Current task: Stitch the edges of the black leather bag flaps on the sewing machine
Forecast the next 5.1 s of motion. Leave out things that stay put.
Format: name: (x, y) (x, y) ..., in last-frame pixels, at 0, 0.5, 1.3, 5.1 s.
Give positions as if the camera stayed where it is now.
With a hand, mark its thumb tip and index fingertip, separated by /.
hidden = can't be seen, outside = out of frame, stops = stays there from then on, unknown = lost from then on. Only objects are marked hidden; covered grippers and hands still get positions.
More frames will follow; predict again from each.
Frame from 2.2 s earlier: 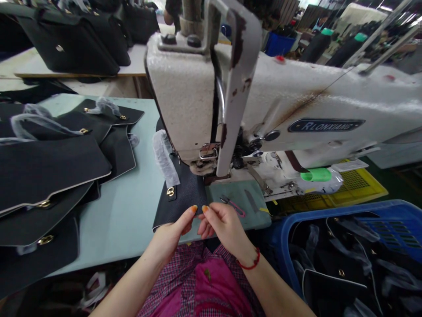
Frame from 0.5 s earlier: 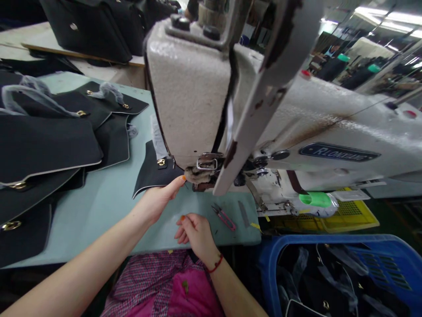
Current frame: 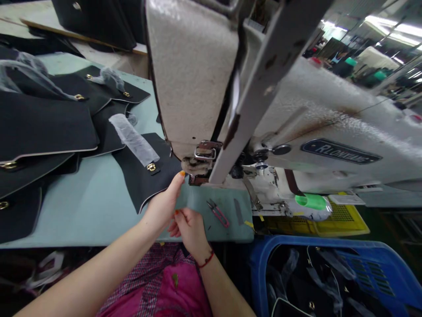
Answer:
black leather flap with wrapped handle: hidden (136, 188) (136, 182) (109, 168)
right hand: (176, 210)/(171, 222) (201, 198)/(193, 197) (184, 183)/(189, 202) (177, 207)/(171, 221)

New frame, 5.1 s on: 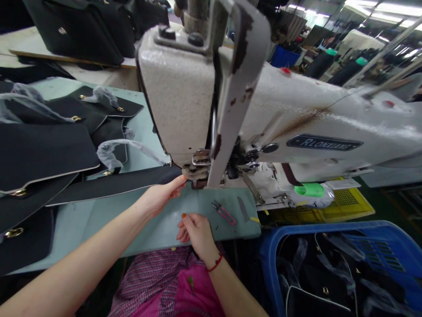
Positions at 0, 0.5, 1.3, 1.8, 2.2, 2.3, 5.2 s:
black leather flap with wrapped handle: (115, 183) (119, 193) (131, 238) (140, 238) (155, 252) (162, 255) (148, 258)
left hand: (188, 179)/(182, 188) (187, 176)/(181, 187) (177, 216)/(181, 209) unknown
right hand: (183, 212)/(179, 226) (182, 216)/(178, 231) (196, 192)/(187, 200) (179, 187)/(186, 205) (182, 189)/(191, 206) (183, 190)/(192, 206) (176, 255)/(177, 238)

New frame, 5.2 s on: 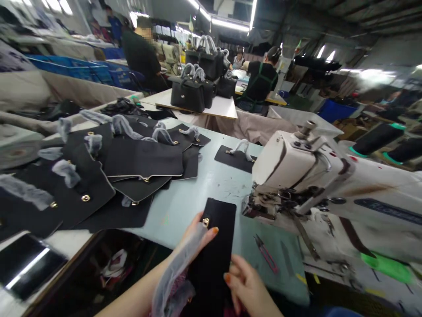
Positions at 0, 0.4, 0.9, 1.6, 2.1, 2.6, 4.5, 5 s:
black leather flap with wrapped handle: (210, 260) (224, 169) (240, 173) (240, 173) (240, 173) (240, 173) hidden hidden
black leather flap with wrapped handle: (144, 159) (148, 159) (143, 154) (191, 228) (210, 241) (209, 226) (234, 197) (233, 198)
left hand: (209, 229)/(207, 211) (151, 178)/(149, 162) (152, 157)/(156, 154) (177, 210)/(179, 204) (205, 264)/(213, 261) (212, 237)/(216, 241) unknown
right hand: (236, 267)/(227, 255) (215, 194)/(217, 191) (215, 257)/(210, 252) (225, 265)/(220, 253) (227, 266)/(223, 254) (238, 271)/(227, 250) (250, 210)/(240, 218) (247, 213)/(239, 222)

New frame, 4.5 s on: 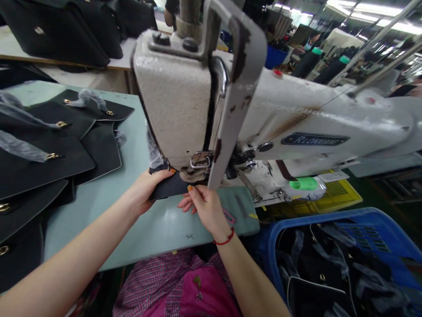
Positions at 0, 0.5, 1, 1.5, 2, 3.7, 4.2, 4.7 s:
black leather flap with wrapped handle: (168, 178) (167, 180) (164, 174) (162, 171) (158, 171) (111, 207) stops
pink thread snips: (228, 215) (228, 215) (228, 215) (228, 215) (228, 215) (224, 213) (173, 183) (219, 217)
right hand: (190, 186)/(183, 198) (186, 190)/(182, 203) (185, 184)/(175, 200) (182, 182)/(171, 197) (183, 183)/(173, 200) (228, 215)/(224, 212) (174, 190)/(177, 194) (216, 218)/(213, 217)

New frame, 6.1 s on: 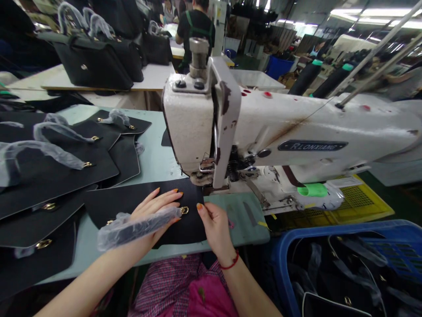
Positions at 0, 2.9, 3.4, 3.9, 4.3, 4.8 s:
black leather flap with wrapped handle: (148, 211) hidden (153, 204) (168, 211) (160, 217) (151, 221)

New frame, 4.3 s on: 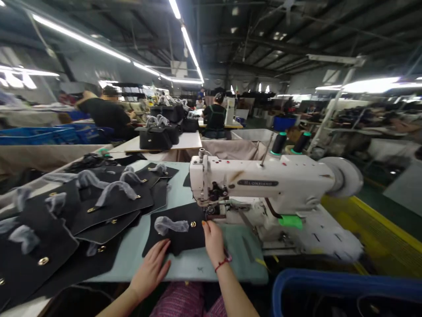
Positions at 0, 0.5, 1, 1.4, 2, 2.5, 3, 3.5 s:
black leather flap with wrapped handle: (176, 229) (174, 228) (168, 222) stops
left hand: (167, 260)/(171, 241) (182, 234)/(184, 217) (187, 230)/(193, 218) (186, 230)/(190, 219) (187, 223)/(189, 215) (187, 222)/(189, 213) (186, 224)/(190, 215) (187, 223)/(190, 217)
right hand: (205, 221)/(204, 232) (204, 221)/(206, 234) (203, 223)/(205, 237) (203, 224)/(207, 239) (202, 234)/(199, 244) (202, 231)/(196, 243) (202, 233)/(197, 249) (202, 233)/(199, 251)

